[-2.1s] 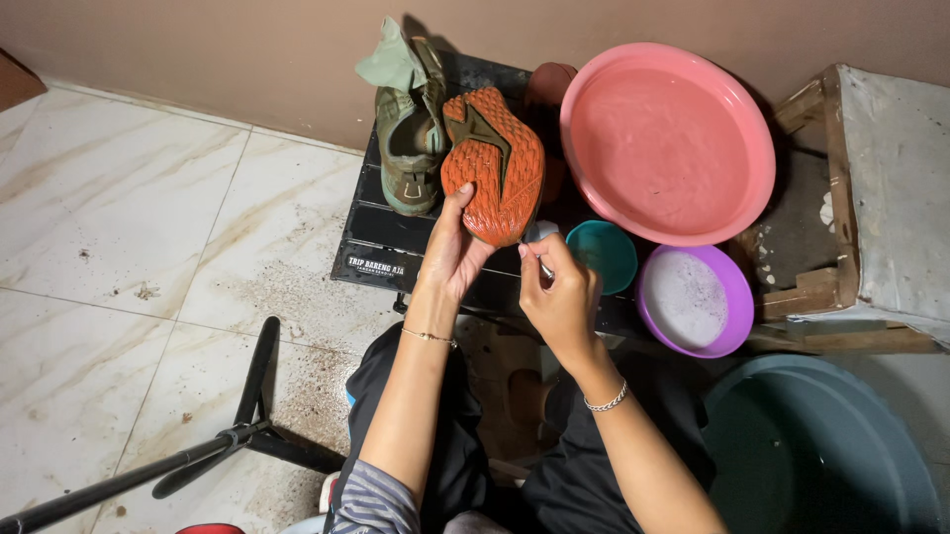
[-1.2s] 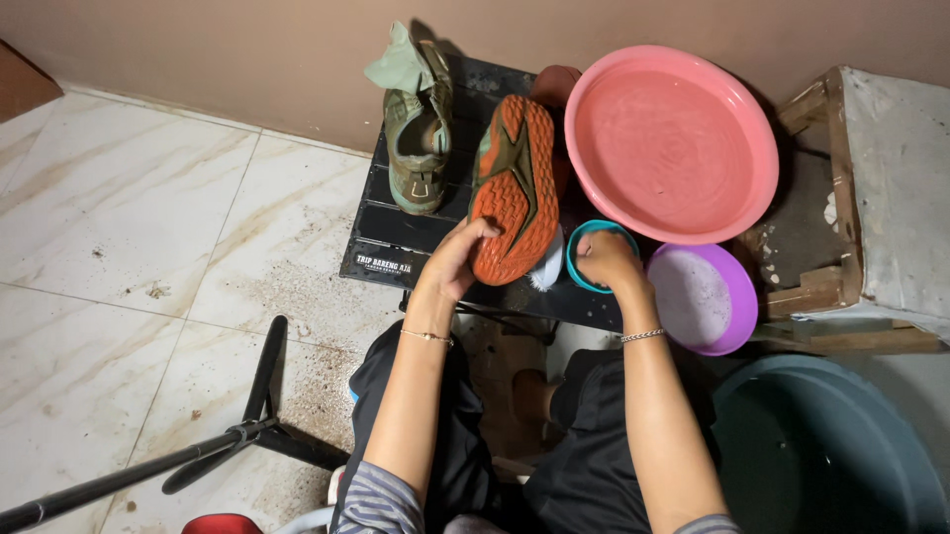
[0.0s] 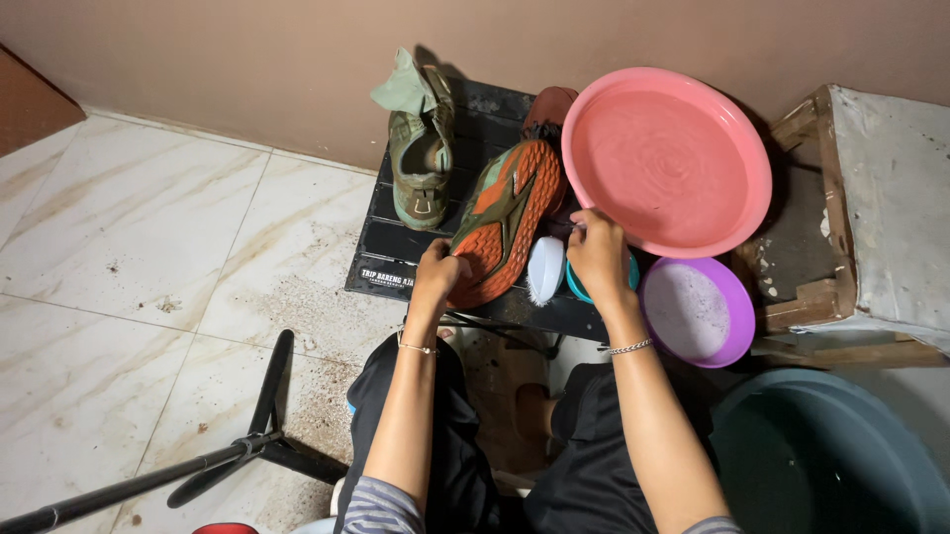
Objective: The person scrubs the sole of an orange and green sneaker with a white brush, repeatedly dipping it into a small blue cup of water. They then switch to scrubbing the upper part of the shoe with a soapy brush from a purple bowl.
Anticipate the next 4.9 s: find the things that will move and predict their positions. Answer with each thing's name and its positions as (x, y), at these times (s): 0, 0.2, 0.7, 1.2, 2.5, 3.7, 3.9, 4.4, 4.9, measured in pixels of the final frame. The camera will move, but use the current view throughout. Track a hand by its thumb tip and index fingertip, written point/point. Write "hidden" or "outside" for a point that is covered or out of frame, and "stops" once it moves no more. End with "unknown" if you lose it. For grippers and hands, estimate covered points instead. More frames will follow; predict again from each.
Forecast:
orange and green sneaker: (505, 221) (504, 222) (507, 222) (503, 220) (503, 214) (509, 206) (509, 209) (508, 210) (508, 202)
white scrub brush: (545, 270) (545, 270) (545, 270) (545, 270) (545, 270) (482, 262) (484, 258) (499, 243) (472, 281)
small blue cup: (601, 273) (601, 273) (600, 269) (549, 241) (598, 276) (598, 266) stops
left hand: (471, 274)/(462, 247) (472, 274)/(462, 247) (478, 261)/(456, 236) (485, 245)/(474, 235) (476, 233)/(466, 239) (479, 236)/(475, 244) (477, 239)/(473, 246) (482, 240)/(475, 245) (483, 240)/(483, 245)
right hand: (578, 228)/(572, 220) (600, 252)/(601, 249) (583, 305)/(584, 290) (569, 292)/(552, 276) (576, 302)/(580, 295) (471, 275)/(490, 247) (474, 269)/(486, 249) (494, 253)/(499, 237) (463, 306)/(466, 286)

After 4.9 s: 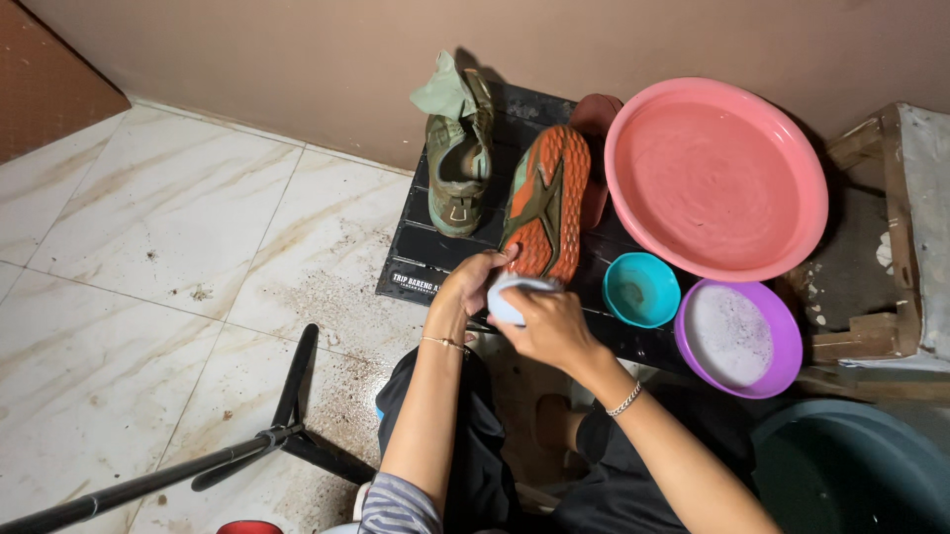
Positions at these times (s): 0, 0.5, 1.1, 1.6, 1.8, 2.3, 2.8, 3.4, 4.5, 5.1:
orange and green sneaker: (543, 211) (546, 214) (549, 214) (534, 210) (535, 213) (532, 232) (533, 226) (524, 241) stops
white scrub brush: (514, 298) (528, 301) (533, 300) (520, 315) (562, 275) (560, 266) (628, 271) (555, 259) (568, 235) (540, 251)
left hand: (516, 249)/(515, 253) (522, 246)/(519, 253) (525, 241)/(520, 255) (509, 226)/(510, 245) (503, 227)/(495, 243) (510, 243)/(497, 253) (500, 228)/(479, 236) (508, 245)/(485, 246) (509, 250)/(492, 252) (510, 274)/(489, 246)
right hand: (498, 318)/(502, 299) (518, 315)/(523, 297) (516, 320)/(522, 304) (512, 339)/(519, 323) (547, 287)/(560, 267) (546, 276)/(557, 260) (613, 281)/(634, 272) (543, 271)/(554, 248) (553, 245)/(564, 228) (529, 260)/(540, 242)

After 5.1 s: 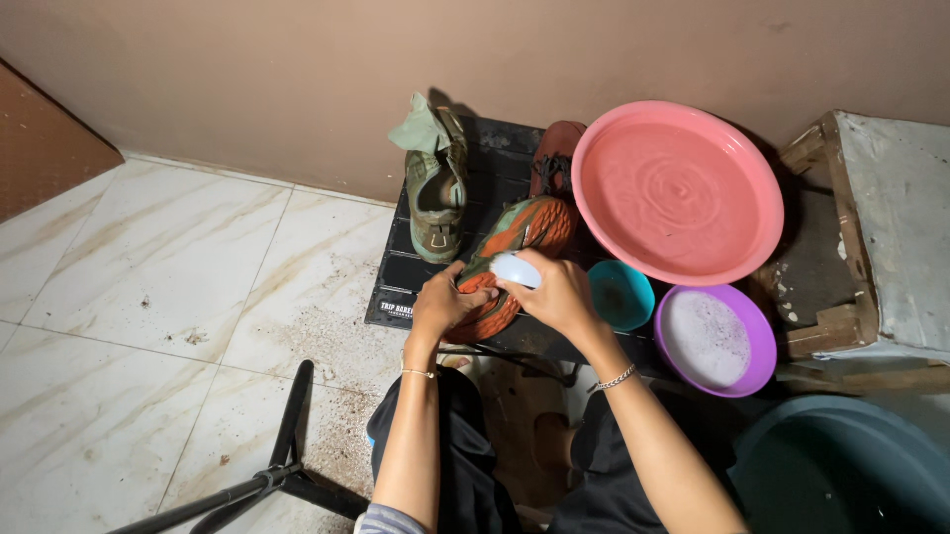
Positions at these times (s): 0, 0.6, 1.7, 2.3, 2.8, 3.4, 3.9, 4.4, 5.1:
white scrub brush: (515, 271) (544, 239) (593, 265) (522, 284) (539, 254) (553, 242) (556, 243) (555, 231) (557, 254)
left hand: (490, 295)/(469, 271) (496, 299)/(478, 275) (498, 277)/(473, 266) (487, 283)/(469, 276) (490, 277)/(469, 269) (495, 276)/(469, 268) (496, 274)/(462, 266) (508, 279)/(474, 246) (492, 279)/(472, 253)
right hand: (505, 281)/(514, 263) (528, 247)/(546, 236) (578, 273)/(599, 263) (514, 302)/(518, 278) (530, 267)/(537, 251) (537, 244)/(552, 232) (539, 245)/(554, 236) (538, 230)/(553, 225) (536, 251)/(550, 243)

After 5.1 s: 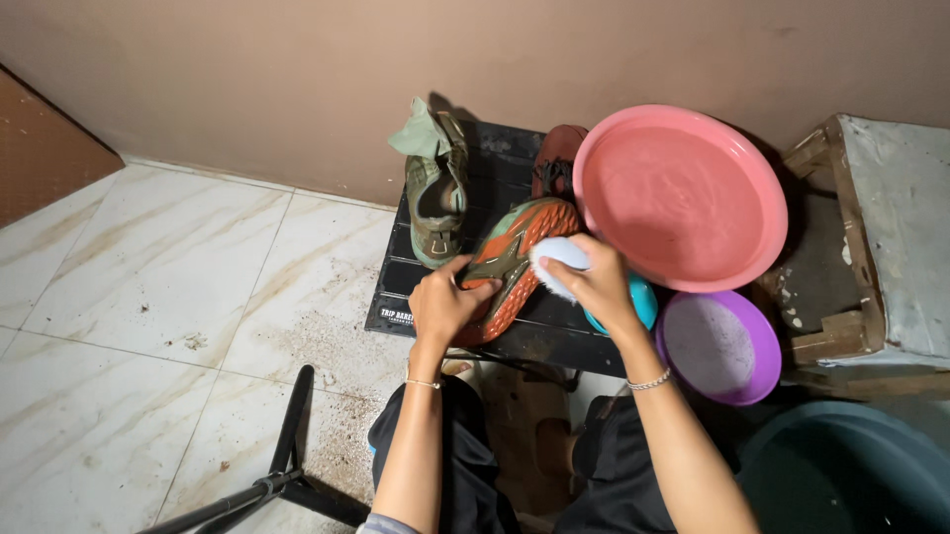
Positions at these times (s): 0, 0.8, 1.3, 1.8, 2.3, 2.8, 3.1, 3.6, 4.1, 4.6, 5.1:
orange and green sneaker: (508, 268) (501, 286) (504, 284) (502, 284) (505, 283) (506, 284) (506, 255) (505, 260) (506, 265) (504, 267) (500, 273)
white scrub brush: (560, 263) (566, 280) (580, 260) (551, 276) (541, 290) (524, 314) (534, 319) (545, 296) (551, 312) stops
left hand: (493, 286)/(474, 260) (497, 293)/(475, 269) (500, 290)/(478, 270) (500, 289)/(478, 271) (502, 290)/(479, 269) (498, 280)/(478, 270) (486, 260)/(461, 257) (482, 258)/(460, 260) (480, 259)/(461, 263) (479, 262)/(461, 263) (482, 268)/(460, 266)
right hand: (539, 260)/(552, 251) (550, 282)/(560, 263) (560, 256)/(571, 252) (531, 275)/(544, 278) (522, 296)/(538, 311) (499, 320)/(530, 336) (521, 330)/(544, 338) (542, 304)/(562, 285) (581, 276)/(581, 275) (581, 278)/(581, 275) (569, 268)/(571, 265)

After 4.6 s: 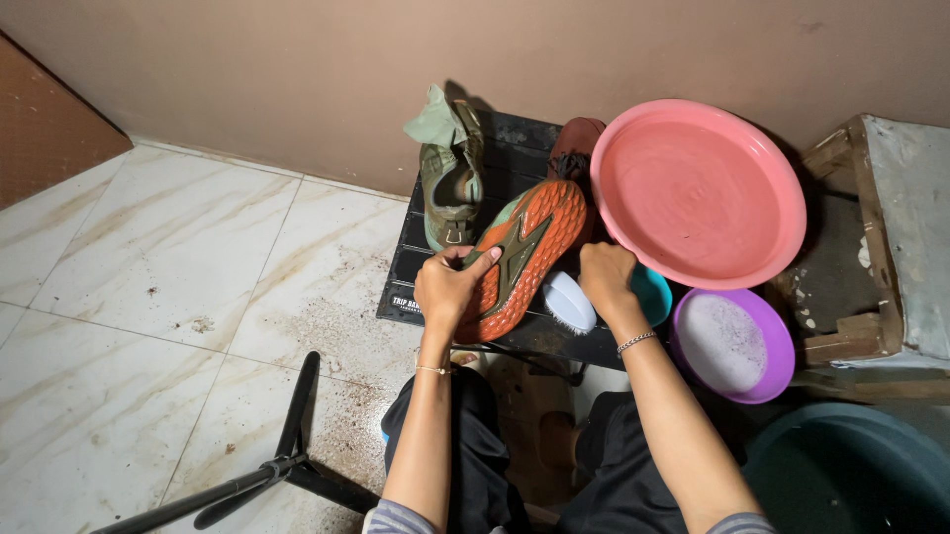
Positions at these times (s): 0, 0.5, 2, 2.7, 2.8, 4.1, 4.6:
small blue cup: (635, 298) (635, 298) (635, 298) (635, 298) (635, 298) (625, 284) (589, 254)
small thin metal pick: hidden (580, 252) (568, 236) (544, 249) (535, 248) hidden hidden
left hand: (494, 252)/(474, 253) (496, 258)/(473, 256) (504, 265)/(481, 260) (509, 265)/(483, 260) (507, 264)/(482, 259) (508, 276)/(483, 252) (506, 275)/(480, 250)
right hand: (592, 272)/(592, 268) (582, 261)/(584, 258) (575, 234)/(581, 236) (552, 261)/(555, 258) (536, 280)/(540, 280) (615, 321)/(612, 295) (590, 304)/(572, 289)

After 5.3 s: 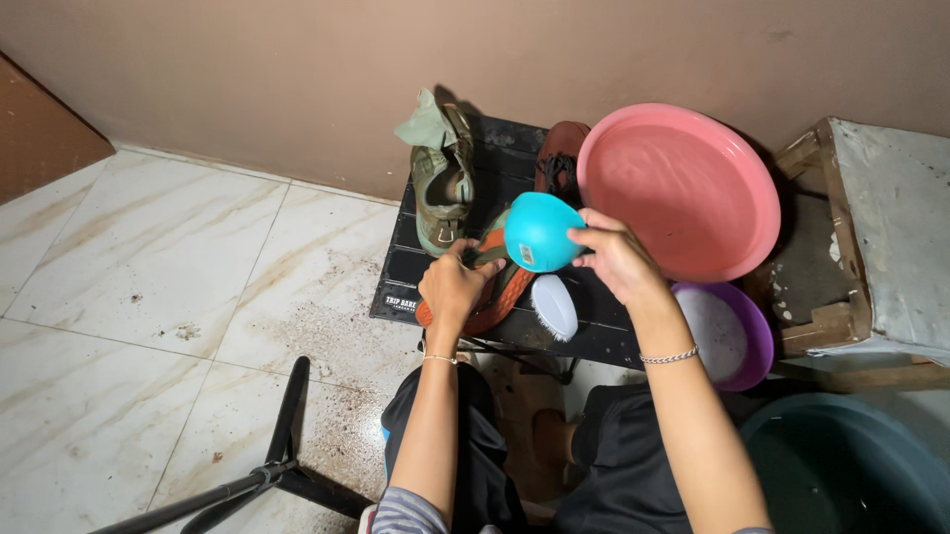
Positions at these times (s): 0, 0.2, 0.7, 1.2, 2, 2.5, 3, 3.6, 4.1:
orange and green sneaker: (490, 273) (493, 271) (485, 274) (451, 327) (476, 277) (510, 255) (509, 261) stops
white scrub brush: (554, 307) (554, 307) (554, 307) (554, 307) (554, 307) (554, 307) (554, 307) (571, 295) (621, 281)
small blue cup: (543, 233) (547, 224) (590, 230) (606, 254) (590, 237) (607, 289) (614, 290) stops
left hand: (499, 265)/(477, 248) (499, 265)/(477, 248) (480, 277)/(455, 264) (446, 328)/(418, 321) (466, 278)/(441, 269) (501, 257)/(477, 244) stops
right hand: (569, 228)/(563, 221) (578, 228)/(578, 230) (594, 261)/(596, 251) (616, 290)/(607, 271) (593, 275)/(609, 260) (600, 325)/(613, 315) (602, 324)/(621, 309) (549, 299)/(559, 274) (594, 290)/(589, 271)

